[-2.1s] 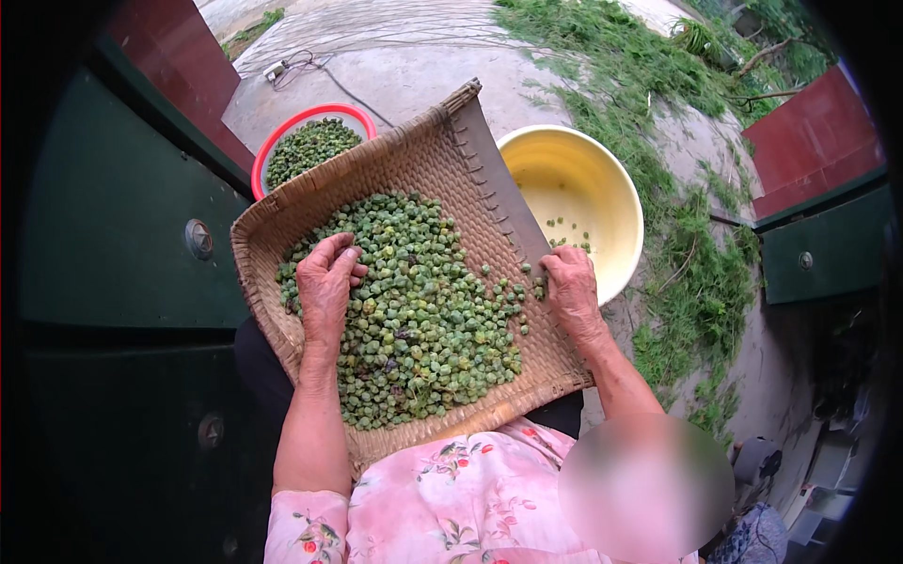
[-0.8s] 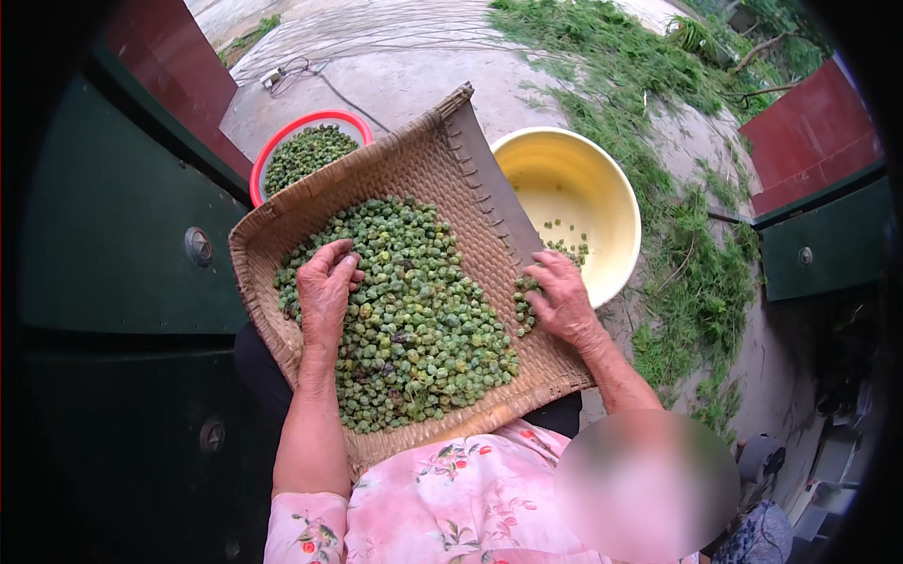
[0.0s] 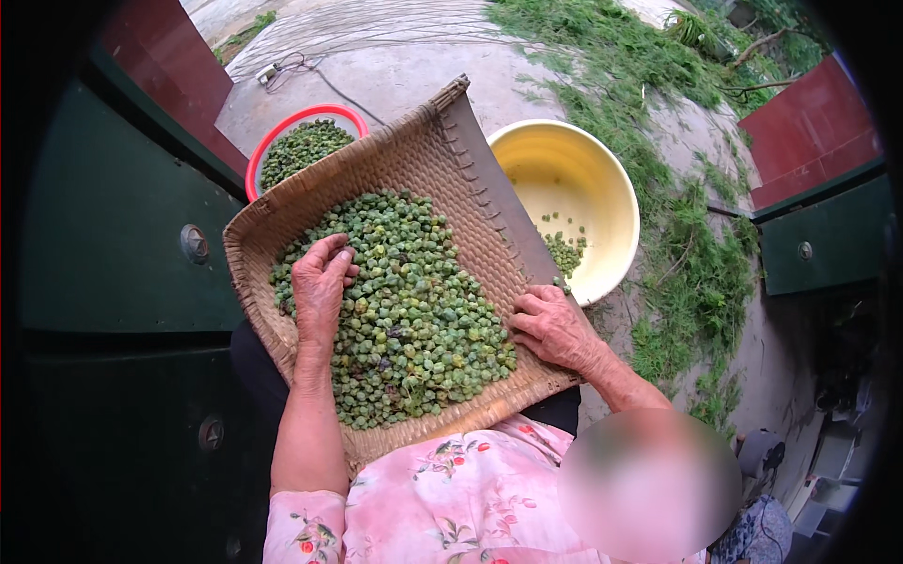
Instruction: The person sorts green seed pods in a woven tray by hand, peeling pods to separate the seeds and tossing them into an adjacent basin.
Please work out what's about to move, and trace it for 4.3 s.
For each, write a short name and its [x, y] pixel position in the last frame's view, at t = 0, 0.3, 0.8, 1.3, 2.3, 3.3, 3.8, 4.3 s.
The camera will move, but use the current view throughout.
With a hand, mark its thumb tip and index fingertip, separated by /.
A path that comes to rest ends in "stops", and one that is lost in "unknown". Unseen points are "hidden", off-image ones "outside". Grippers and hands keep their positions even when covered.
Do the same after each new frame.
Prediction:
left hand: [349, 250]/[347, 235] [348, 251]/[348, 235] [348, 250]/[348, 235] [350, 251]/[348, 237] [357, 251]/[356, 233] [494, 351]/[503, 332] [429, 285]/[432, 264] [400, 270]/[402, 249]
right hand: [521, 335]/[516, 323] [573, 281]/[571, 269] [501, 329]/[488, 313] [497, 298]/[491, 277] [533, 295]/[534, 286] [608, 319]/[607, 313] [615, 307]/[618, 298] [508, 243]/[508, 236]

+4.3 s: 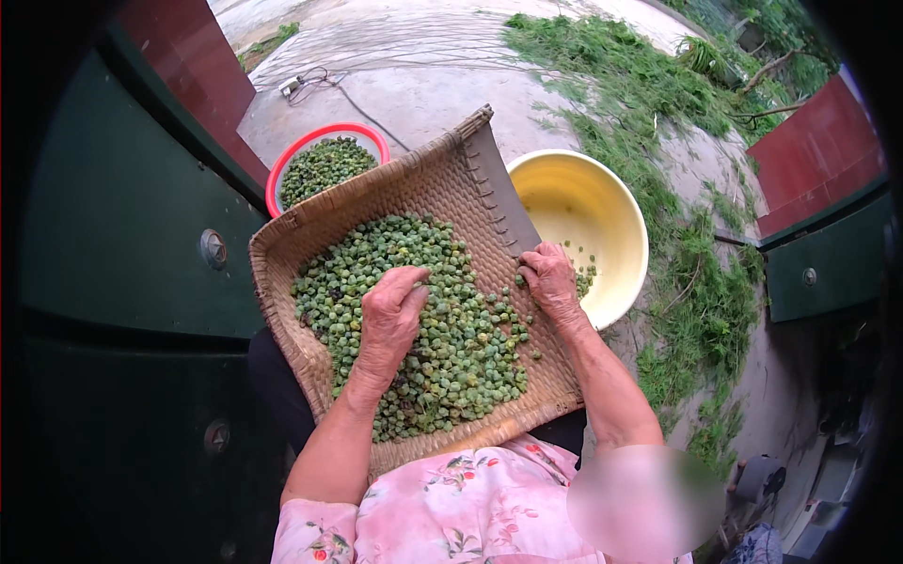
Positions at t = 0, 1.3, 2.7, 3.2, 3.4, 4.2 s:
left hand: [422, 291]/[425, 271] [392, 276]/[395, 259] [484, 341]/[486, 325] [481, 327]/[486, 299] [448, 305]/[449, 279] [431, 291]/[432, 268]
right hand: [523, 270]/[523, 263] [518, 315]/[512, 304] [539, 321]/[533, 326] [639, 371]/[635, 367] [626, 335]/[623, 327] [523, 296]/[523, 292]

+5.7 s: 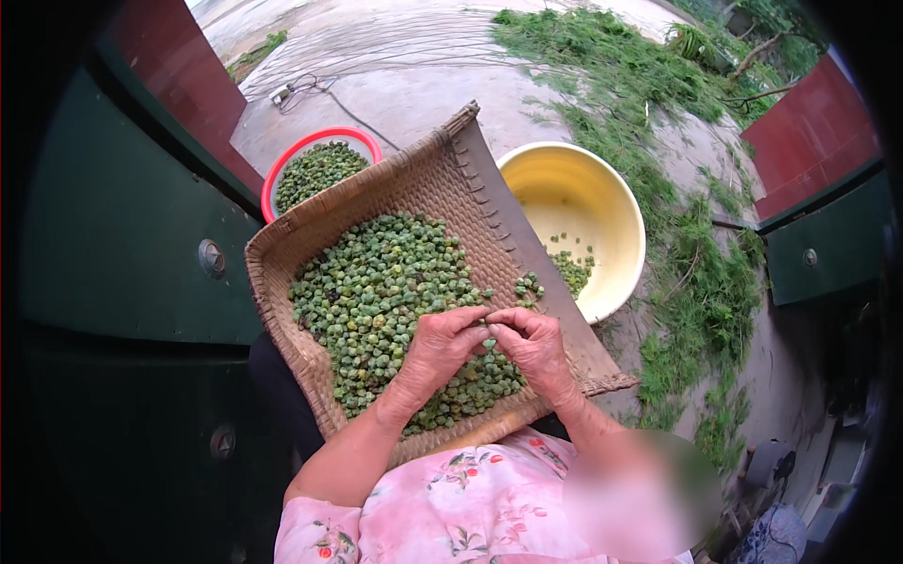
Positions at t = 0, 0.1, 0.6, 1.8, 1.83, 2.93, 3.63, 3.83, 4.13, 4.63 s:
left hand: [488, 331]/[488, 317] [488, 334]/[492, 320] [488, 331]/[495, 302] [442, 296]/[445, 274] [442, 296]/[444, 274] [440, 293]/[441, 272] [442, 294]/[443, 274] [443, 296]/[445, 275] [455, 306]/[460, 284] [482, 340]/[478, 322]
right hand: [493, 330]/[488, 322] [498, 334]/[492, 327] [658, 368]/[654, 358] [509, 326]/[493, 310] [512, 316]/[497, 299] [521, 302]/[510, 289] [503, 336]/[500, 328] [498, 336]/[496, 327] [500, 330]/[500, 323] [491, 321]/[493, 319]

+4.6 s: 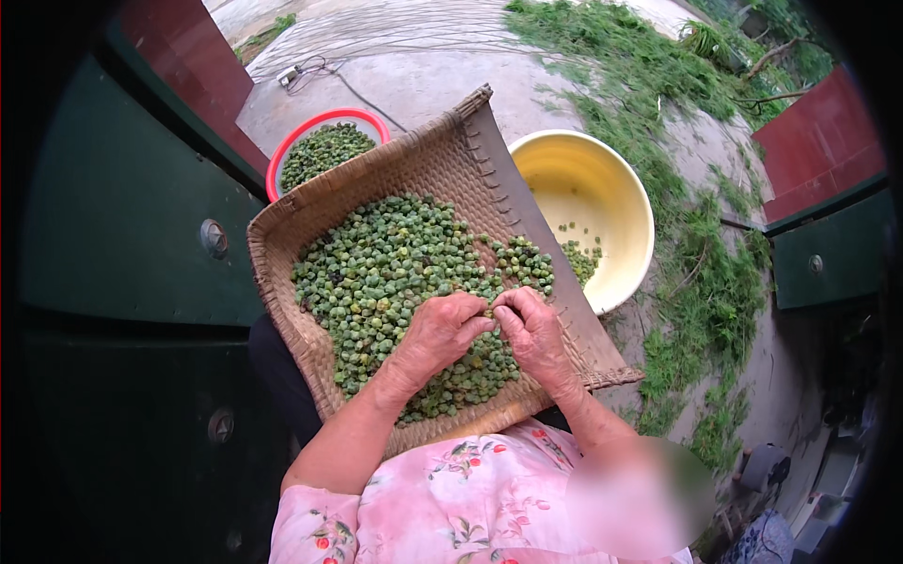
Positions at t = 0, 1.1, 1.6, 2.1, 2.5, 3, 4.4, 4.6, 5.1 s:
green seed pod: [490, 310] [542, 393] hidden hidden hidden hidden hidden hidden hidden
left hand: [488, 327]/[485, 309] [536, 406]/[526, 396] [495, 326]/[509, 299] [439, 284]/[441, 261] [445, 284]/[447, 263] [461, 293]/[462, 273] [362, 249]/[356, 226] [354, 247]/[348, 228] [361, 249]/[356, 231]
right hand: [498, 308]/[500, 306] [559, 395]/[557, 392] [675, 363]/[673, 353] [518, 334]/[510, 323] [511, 266]/[503, 258] [514, 269]/[511, 263] [545, 331]/[540, 312] [529, 327]/[519, 311] [511, 300]/[495, 282]

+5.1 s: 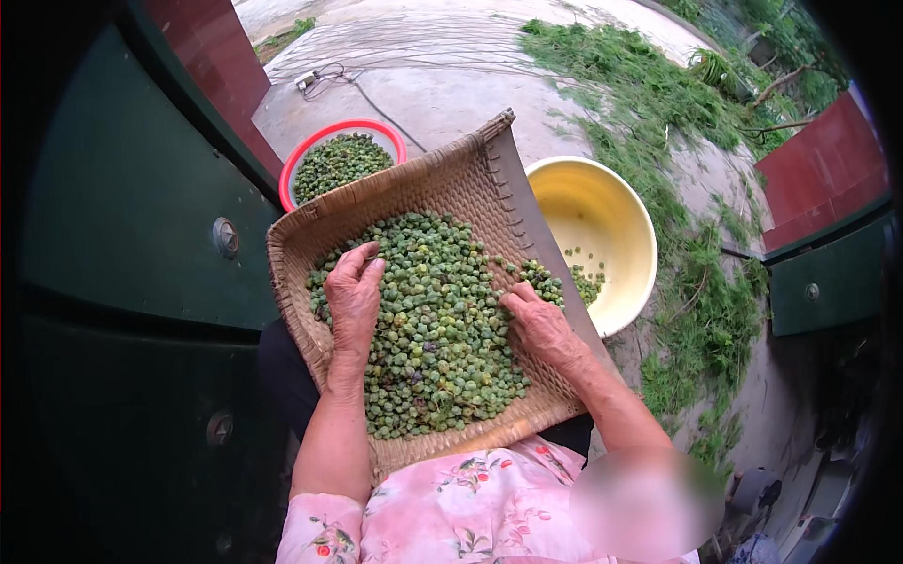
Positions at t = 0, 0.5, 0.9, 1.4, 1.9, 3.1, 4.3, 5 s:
small bunch of green seed pods: [538, 283] [539, 281] [537, 280] [545, 283] [550, 269] [556, 280] hidden hidden
right hand: [520, 320]/[506, 302] [523, 308]/[514, 291] [515, 275]/[513, 262] [551, 277]/[551, 261] [555, 283]/[556, 269] [562, 273]/[568, 260] [486, 326]/[481, 297] [477, 315]/[475, 286]

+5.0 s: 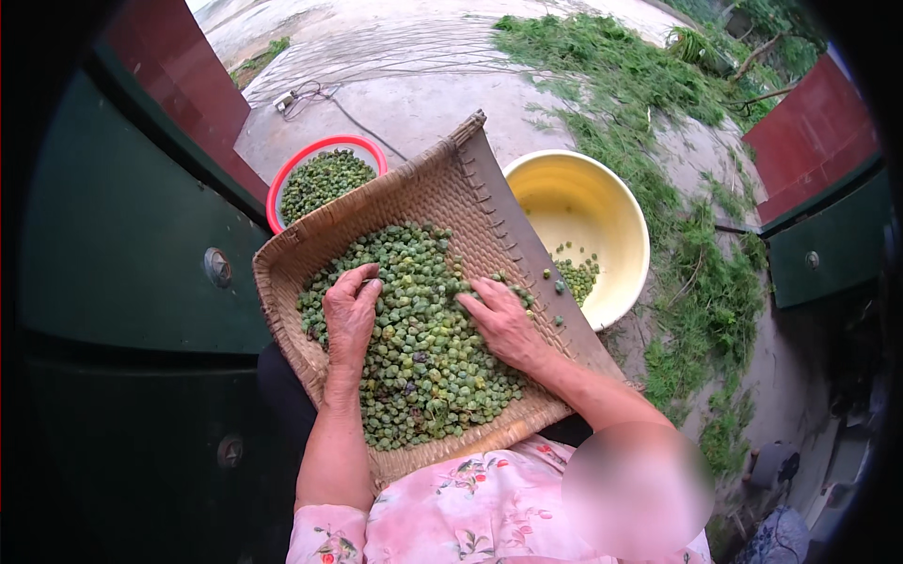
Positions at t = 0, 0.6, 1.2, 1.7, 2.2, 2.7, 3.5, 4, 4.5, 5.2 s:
green seed pod: hidden hidden hidden hidden hidden hidden [537, 268] [501, 306] hidden hidden
left hand: [376, 283]/[375, 266] [378, 283]/[376, 265] [376, 282]/[375, 263] [486, 327]/[484, 294] [521, 374]/[521, 352] [505, 356]/[508, 333] unknown
right hand: [469, 320]/[463, 292] [500, 339]/[484, 322] [540, 311]/[536, 298] [554, 314]/[556, 306] [561, 363]/[563, 357] [647, 350]/[646, 336] [531, 274]/[538, 260] [507, 311]/[505, 311] [596, 318]/[592, 318] [554, 294]/[551, 286]

